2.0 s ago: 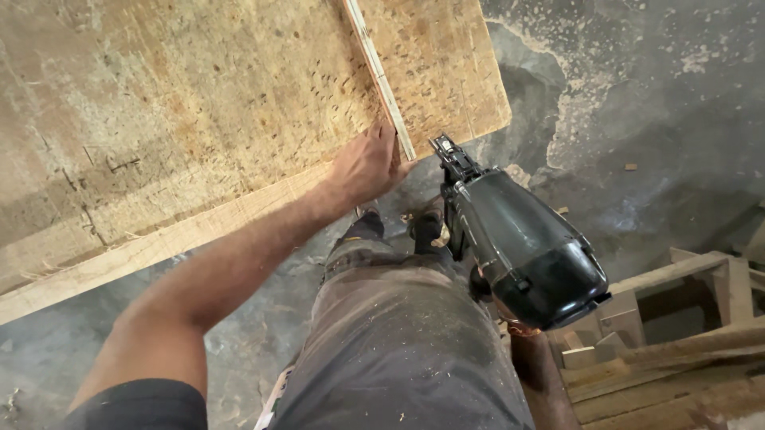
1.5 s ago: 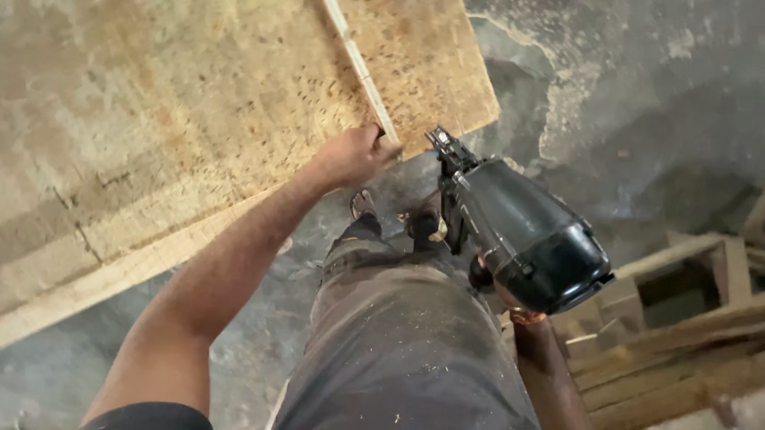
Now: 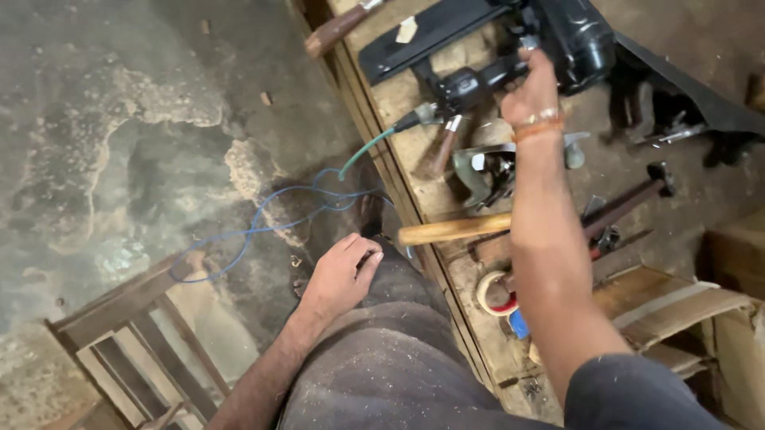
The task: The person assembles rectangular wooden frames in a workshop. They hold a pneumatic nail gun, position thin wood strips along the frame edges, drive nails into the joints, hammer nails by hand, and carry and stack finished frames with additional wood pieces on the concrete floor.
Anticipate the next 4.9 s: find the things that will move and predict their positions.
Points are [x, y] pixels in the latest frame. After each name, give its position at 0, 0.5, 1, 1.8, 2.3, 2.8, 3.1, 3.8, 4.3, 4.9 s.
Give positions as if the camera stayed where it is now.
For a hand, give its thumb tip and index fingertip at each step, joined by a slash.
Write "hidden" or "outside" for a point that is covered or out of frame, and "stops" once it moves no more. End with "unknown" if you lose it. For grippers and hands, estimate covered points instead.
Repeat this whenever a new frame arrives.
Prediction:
hammer with dark handle: [622, 205] [585, 234] [361, 282] outside outside outside [157, 423] outside outside outside
left hand: [378, 259]/[376, 255] [406, 260]/[404, 254] [242, 325]/[241, 320] [54, 419]/[80, 407] [49, 421]/[76, 408] [54, 412]/[78, 400] [60, 403]/[84, 394] [69, 394]/[82, 384] [72, 386]/[96, 375] [84, 419]/[95, 401]
right hand: [528, 48]/[520, 54] [622, 193]/[637, 195] [371, 208]/[377, 202] outside outside outside [178, 421]/[193, 400] outside/[170, 406] outside outside

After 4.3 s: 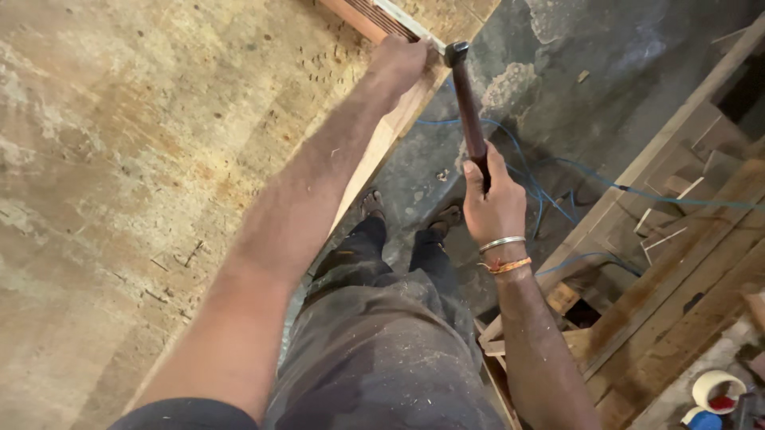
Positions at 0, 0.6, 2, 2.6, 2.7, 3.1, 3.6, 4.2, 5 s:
hammer with dark handle: [472, 129] [480, 119] [467, 110] [466, 104] [459, 108] [500, 137] [583, 292] outside hidden
long wooden frame with plywood ends: [365, 167] [355, 176] [360, 175] [358, 169] [356, 171] [351, 184] [325, 182] [398, 95] [398, 95]
left hand: [428, 43]/[427, 59] [435, 77]/[432, 75] [442, 95]/[438, 96] [437, 98]/[432, 99] [438, 100]/[434, 97] [436, 80]/[433, 81] [400, 68]/[385, 65] [460, 76]/[451, 51] [501, 115]/[505, 92]
right hand: [469, 162]/[483, 140] [475, 150]/[489, 130] [467, 142]/[479, 117] [466, 142]/[477, 119] [465, 144]/[475, 122] [494, 173]/[503, 159] [574, 297]/[579, 301] outside outside

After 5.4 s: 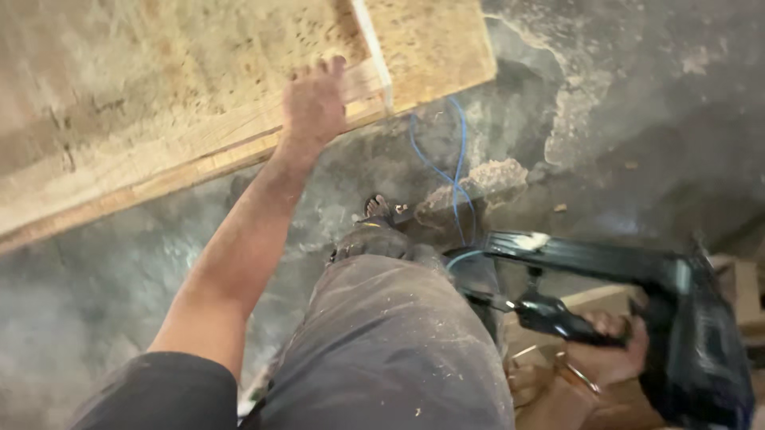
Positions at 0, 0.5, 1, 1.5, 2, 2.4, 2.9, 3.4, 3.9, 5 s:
black pneumatic nail gun: [633, 311] [514, 82] [499, 73] [493, 72] [498, 57] [499, 54] [499, 62] [504, 64] [563, 73] outside
long wooden frame with plywood ends: [179, 149] [241, 125] [363, 85] [359, 95] [362, 85] [363, 83] [361, 83] [363, 76] [219, 114] [372, 126]
left hand: [336, 101]/[338, 64] [335, 93]/[334, 81] [333, 117]/[333, 87] [333, 129]/[331, 102] [338, 112]/[336, 84] [338, 113]/[336, 81] [340, 123]/[336, 59] [343, 117]/[334, 48] [342, 93]/[336, 45] [449, 247]/[455, 243]
right hand: [640, 327]/[625, 332] [519, 118]/[501, 122] [513, 103]/[481, 110] [505, 105]/[480, 113] [512, 87]/[477, 96] [512, 84]/[487, 95] [516, 90]/[481, 101] [517, 93]/[493, 103] [550, 110]/[529, 101] outside

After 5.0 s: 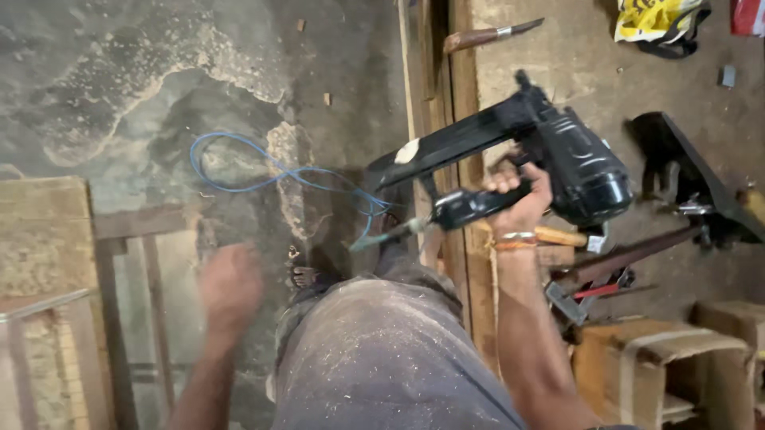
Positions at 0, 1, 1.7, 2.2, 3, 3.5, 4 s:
black pneumatic nail gun: [526, 155] [489, 64] hidden hidden hidden hidden hidden
long wooden frame with plywood ends: [42, 346] [42, 346] [42, 346] outside outside outside outside
left hand: [247, 261]/[245, 255] [332, 274]/[330, 270] outside outside outside outside outside

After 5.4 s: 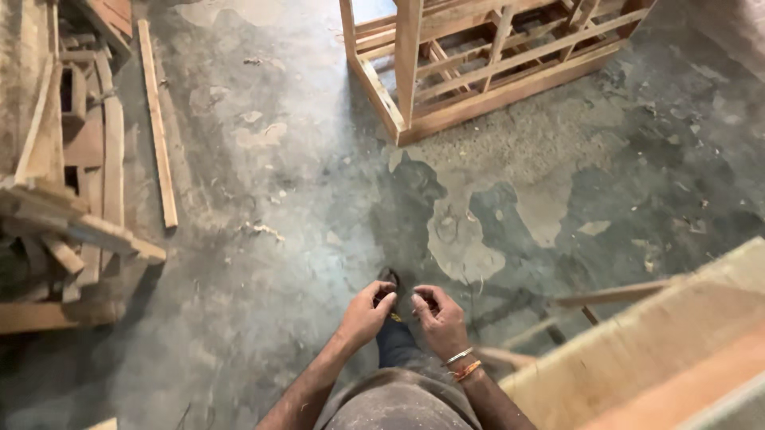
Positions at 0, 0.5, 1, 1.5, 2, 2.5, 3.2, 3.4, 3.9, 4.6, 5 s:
left hand: [392, 294]/[392, 286] [354, 140]/[357, 141] [343, 40]/[346, 44] outside/[368, 1] outside outside outside outside outside stops
right hand: [415, 296]/[415, 288] [378, 115]/[379, 114] [356, 29]/[359, 32] outside/[395, 1] outside outside outside outside outside outside outside

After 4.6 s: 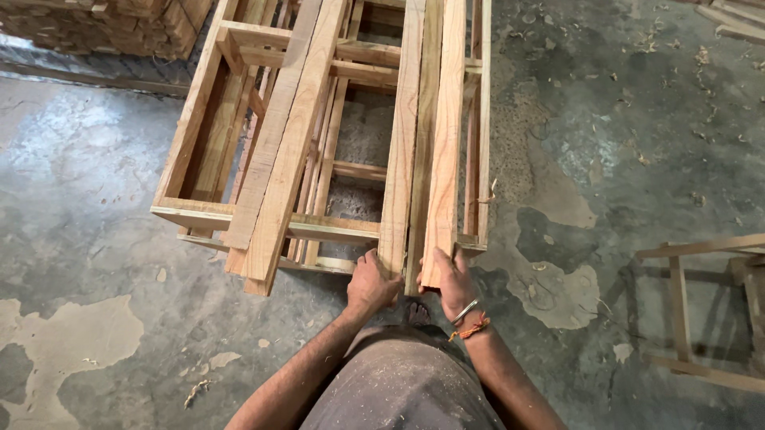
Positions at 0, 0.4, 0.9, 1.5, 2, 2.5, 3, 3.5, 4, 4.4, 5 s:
pale wooden plank: [448, 131] [445, 146] [450, 151] [443, 150] [435, 141] [433, 126] [449, 125] [536, 78] [494, 112] [494, 174] [558, 143]
pale wooden plank: [404, 131] [401, 144] [401, 155] [402, 154] [404, 144] [403, 134] [401, 134] [403, 135] [400, 140] [409, 160] [409, 160]
left hand: [401, 278]/[373, 250] [399, 281]/[372, 254] [402, 282]/[373, 276] [403, 282]/[370, 276] [409, 281]/[378, 253] [405, 281]/[377, 260] [397, 271]/[375, 265] [398, 276]/[383, 265] [401, 282]/[391, 272] [439, 257]/[441, 261] [567, 221]/[569, 232]
right hand: [439, 249]/[434, 245] [456, 245]/[427, 249] [437, 259]/[463, 240] [431, 264]/[454, 256] [417, 265]/[449, 256] [415, 264]/[446, 256] [458, 227]/[434, 225] [573, 244]/[545, 222] [521, 199]/[462, 202] [514, 322]/[479, 304] [624, 424]/[639, 397]

